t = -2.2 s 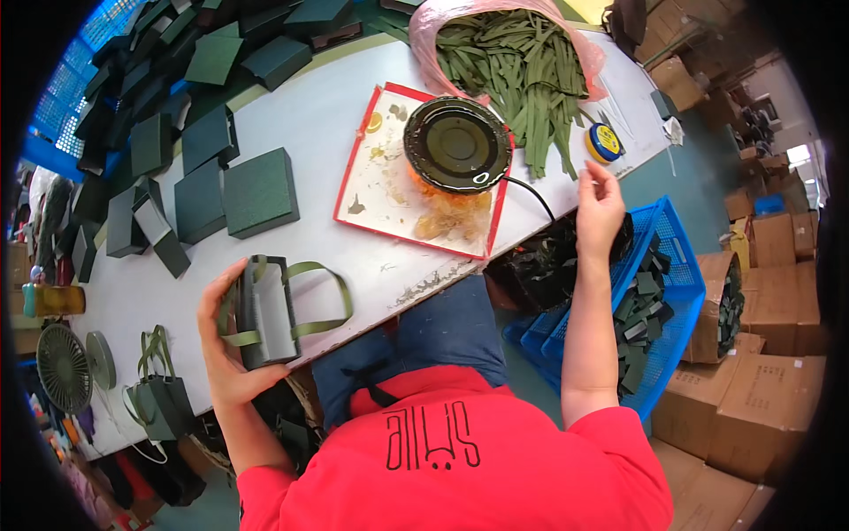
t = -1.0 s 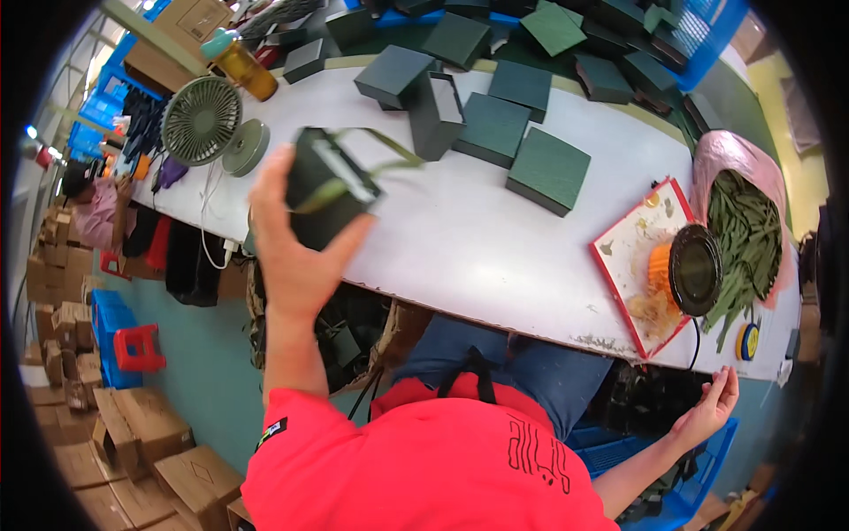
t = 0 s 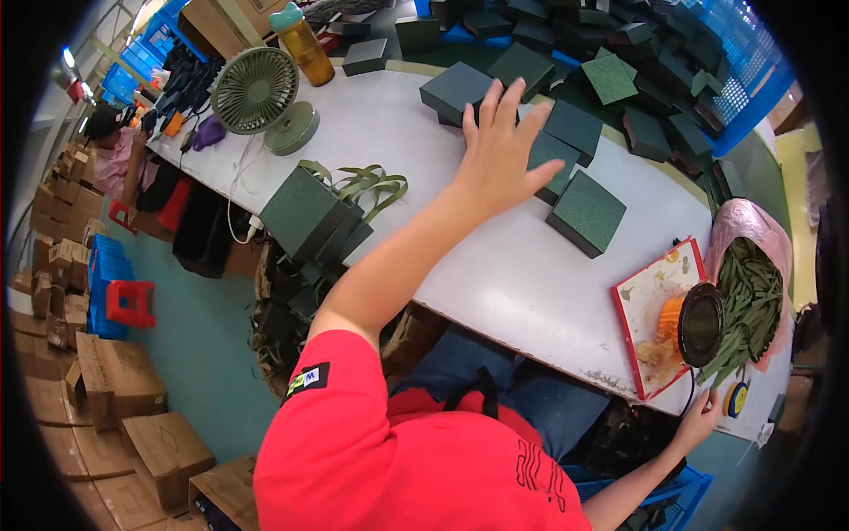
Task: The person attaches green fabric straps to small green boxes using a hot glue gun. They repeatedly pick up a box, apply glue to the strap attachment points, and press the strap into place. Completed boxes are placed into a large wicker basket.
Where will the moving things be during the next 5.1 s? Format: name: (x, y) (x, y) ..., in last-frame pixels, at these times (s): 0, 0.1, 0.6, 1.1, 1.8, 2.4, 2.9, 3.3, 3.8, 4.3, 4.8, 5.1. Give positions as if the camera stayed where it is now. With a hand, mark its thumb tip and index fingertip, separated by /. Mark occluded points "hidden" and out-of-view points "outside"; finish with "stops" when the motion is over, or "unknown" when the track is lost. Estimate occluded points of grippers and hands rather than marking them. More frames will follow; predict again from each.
small dark green box: (525, 185) (529, 193) (547, 235) (529, 268) (530, 278) (534, 291) (544, 296) (553, 300) (565, 306) (590, 350) (589, 359) (587, 338)
green fabric strap: hidden hidden hidden hidden (725, 387) (689, 411) (672, 384) (668, 386) (664, 389) (575, 388) (566, 395) (600, 378)
left hand: (553, 164)/(541, 114) (564, 145)/(546, 96) (572, 238)/(597, 215) (518, 319)/(568, 265) (511, 313)/(566, 260) (514, 326)/(571, 278) unknown
right hand: (707, 391)/(716, 390) (703, 396)/(708, 394) (713, 413)/(714, 408) (711, 412)/(718, 405) (716, 397)/(721, 395) (693, 406)/(693, 401) (690, 373)/(679, 376) (689, 367)/(679, 375) (665, 392)/(660, 395) (579, 387)/(575, 394) (571, 381)/(563, 396) (624, 382)/(616, 370)

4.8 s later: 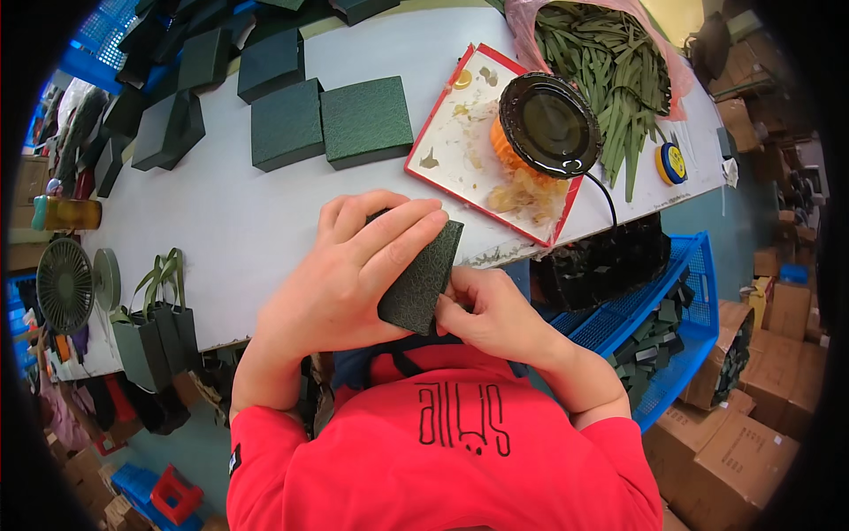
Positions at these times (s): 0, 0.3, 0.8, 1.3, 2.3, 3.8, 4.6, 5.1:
small dark green box: (419, 275) (398, 257) (398, 268) (354, 261) (419, 277) (433, 302) (364, 244) (317, 256)
green fabric strap: (442, 316) (446, 287) (480, 289) (489, 259) (510, 253) (469, 325) (467, 227) (328, 172)
left hand: (415, 308)/(437, 215) (404, 302)/(409, 192) (410, 320)/(405, 201) (369, 312)/(356, 203) (418, 324)/(434, 220) (422, 330)/(461, 248) (376, 291)/(373, 205) (284, 244)/(273, 237)
right hand: (431, 302)/(442, 316) (484, 266)/(470, 255) (528, 261)/(499, 239) (590, 227)/(571, 213) (573, 179)/(564, 197) (462, 276)/(477, 288) (559, 222)/(548, 212) (624, 191)/(629, 204)

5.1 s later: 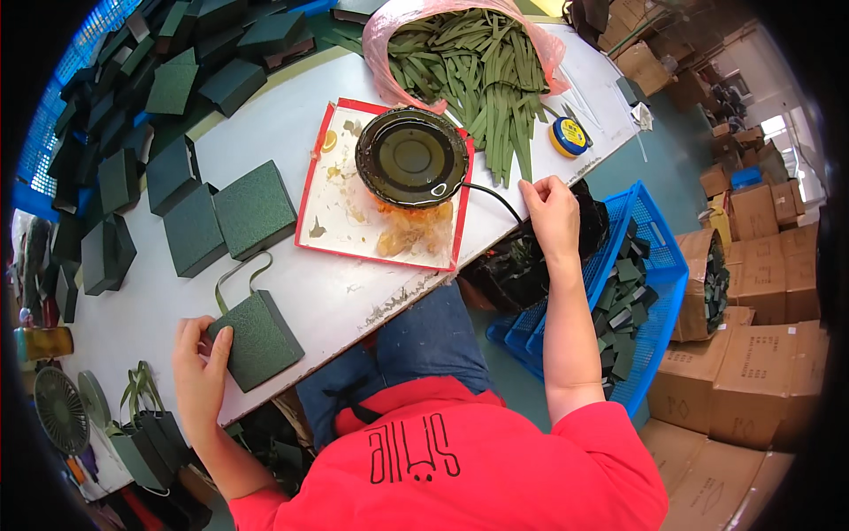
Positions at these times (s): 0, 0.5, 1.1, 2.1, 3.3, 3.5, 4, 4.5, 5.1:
small dark green box: (256, 340) (248, 321) (273, 326) (280, 327) (330, 345) (314, 333) (311, 336) (277, 342) (309, 339)
green fabric strap: (243, 263) (209, 290) (235, 287) (234, 288) (290, 277) (263, 271) (259, 276) (226, 294) (258, 284)
green fabric strap: hidden (555, 207) (493, 212) (480, 217) (374, 368) (368, 334) (382, 331) (389, 309) (393, 293)
left hand: (225, 337)/(215, 333) (272, 358)/(254, 351) (300, 362)/(282, 299) (304, 362)/(278, 285) (345, 378)/(339, 298) (334, 367)/(312, 283) (338, 372)/(300, 281) (309, 382)/(260, 294) (336, 382)/(299, 292)
right hand: (526, 183)/(537, 193) (535, 183)/(542, 190) (462, 218)/(457, 209) (461, 217)/(460, 231) (352, 361)/(375, 367) (368, 340)/(374, 340) (392, 325)/(366, 314) (473, 247)/(446, 235) (458, 206)/(448, 222)

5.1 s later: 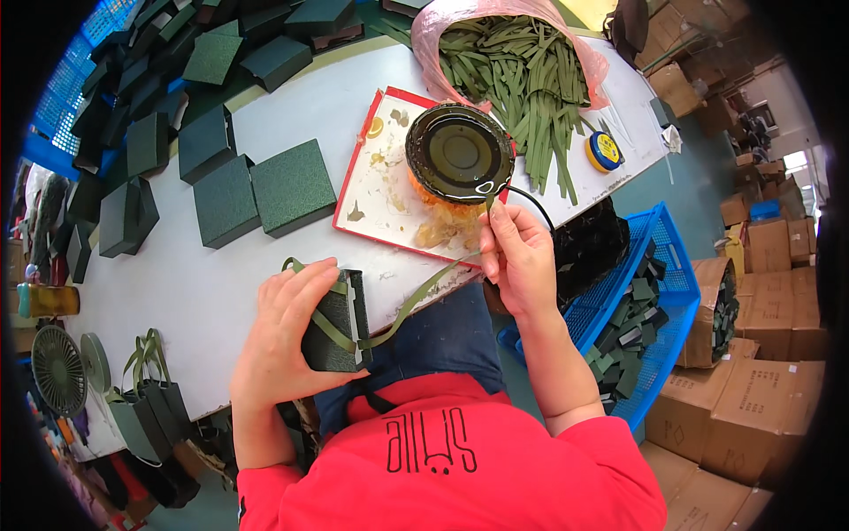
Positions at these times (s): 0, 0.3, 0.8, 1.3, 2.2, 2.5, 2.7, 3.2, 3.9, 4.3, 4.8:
small dark green box: (337, 323) (336, 323) (334, 324) (354, 333) (366, 346) (356, 336) (355, 337) (353, 341) (181, 323) (175, 421) hidden
green fabric strap: (291, 262) (290, 262) (287, 261) (311, 259) (331, 269) (315, 261) (314, 262) (311, 271) hidden hidden hidden
green fabric strap: (428, 284) (430, 283) (420, 297) (404, 364) (407, 354) (417, 321) (428, 315) (431, 318) (187, 251) (149, 359) hidden
left hand: (358, 368)/(334, 273) (358, 368)/(334, 275) (357, 368)/(332, 274) (372, 380)/(356, 274) (368, 378)/(383, 297) (369, 373)/(359, 278) (369, 374)/(361, 280) (368, 375)/(361, 288) (211, 324)/(164, 294) (189, 417)/(149, 408) (157, 341)/(137, 333)
right hand: (498, 206)/(487, 220) (490, 202)/(485, 220) (494, 215)/(490, 232) (395, 306)/(402, 314) (391, 310)/(403, 321) (433, 268)/(417, 268) (429, 279)/(425, 269) (451, 268)/(434, 268) (591, 205)/(580, 220) (591, 196)/(580, 211) (590, 205)/(578, 188)

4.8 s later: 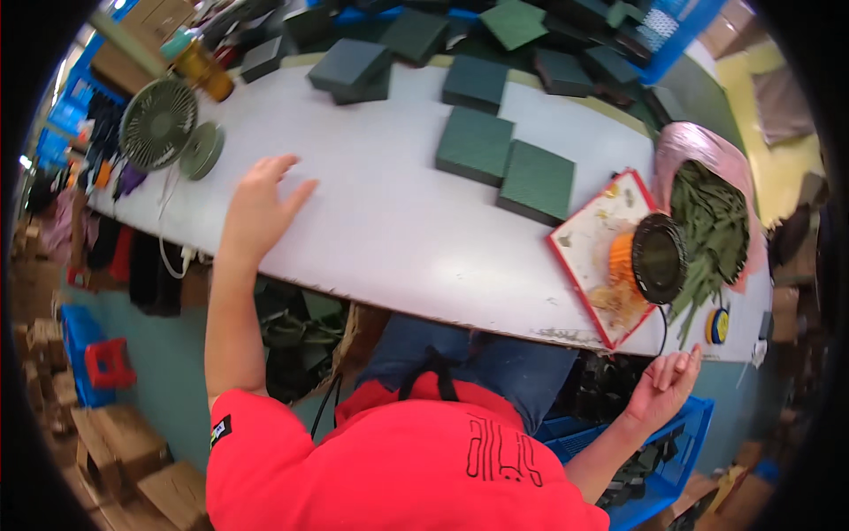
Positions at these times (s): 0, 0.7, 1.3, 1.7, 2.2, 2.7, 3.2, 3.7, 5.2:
small textured green box: (536, 183) (476, 182) (489, 234) (492, 232) (492, 232) (492, 232) (492, 232) (492, 232) (508, 257)
small dark green box: (474, 145) (398, 135) (390, 148) stops
left hand: (310, 184)/(294, 161) (478, 218)/(510, 152) (463, 275)/(509, 249) (580, 391)/(604, 382) (571, 387)/(581, 378) (574, 388)/(582, 380) (537, 406)/(544, 403) (529, 333)/(535, 328) (472, 299)/(515, 228)
right hand: (696, 358)/(697, 341) (684, 350)/(686, 344) (659, 354)/(668, 364) (582, 383)/(615, 376) (579, 377)/(607, 379) (568, 404)/(602, 384) (607, 381)/(622, 373) (670, 376)/(666, 371) (645, 336)/(636, 333)

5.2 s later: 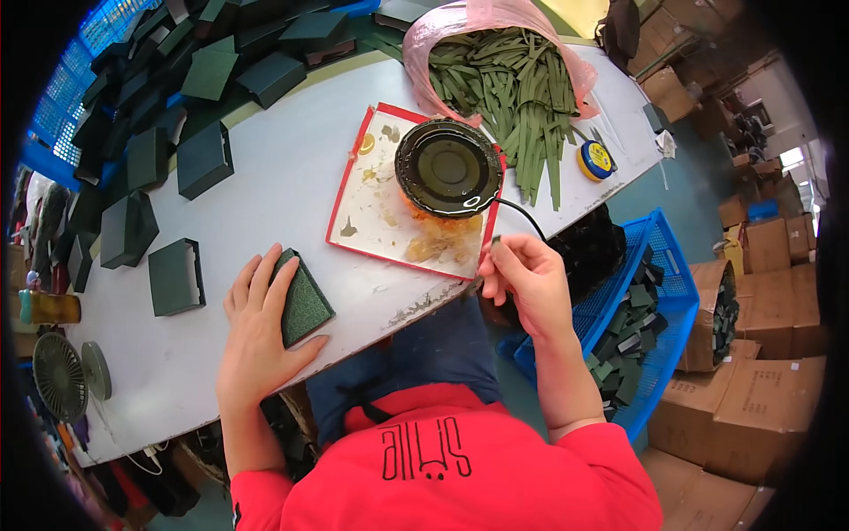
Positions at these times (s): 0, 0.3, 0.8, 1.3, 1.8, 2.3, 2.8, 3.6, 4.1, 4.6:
small textured green box: (297, 297) (301, 294) (304, 292) (326, 316) (345, 330) (353, 331) (346, 320) (314, 330) (360, 335) (357, 336)
green fabric strap: (491, 260) (475, 265) (474, 262) (429, 321) (387, 362) (395, 363) (402, 336) (421, 307) (436, 298) (430, 301)
left hand: (314, 343)/(292, 264) (317, 333)/(281, 254) (319, 324)/(278, 250) (348, 356)/(324, 260) (366, 366)/(360, 271) (360, 358)/(365, 281) (363, 355)/(351, 264) (331, 367)/(306, 283) (365, 374)/(362, 290) (361, 372)/(362, 291)
right hand: (497, 246)/(488, 249) (491, 217)/(485, 229) (488, 211)/(491, 226) (433, 315)/(437, 319) (384, 358)/(402, 361) (390, 351)/(398, 355) (398, 363)/(378, 368) (507, 253)/(493, 250) (489, 212)/(484, 223) (494, 223)/(494, 234)

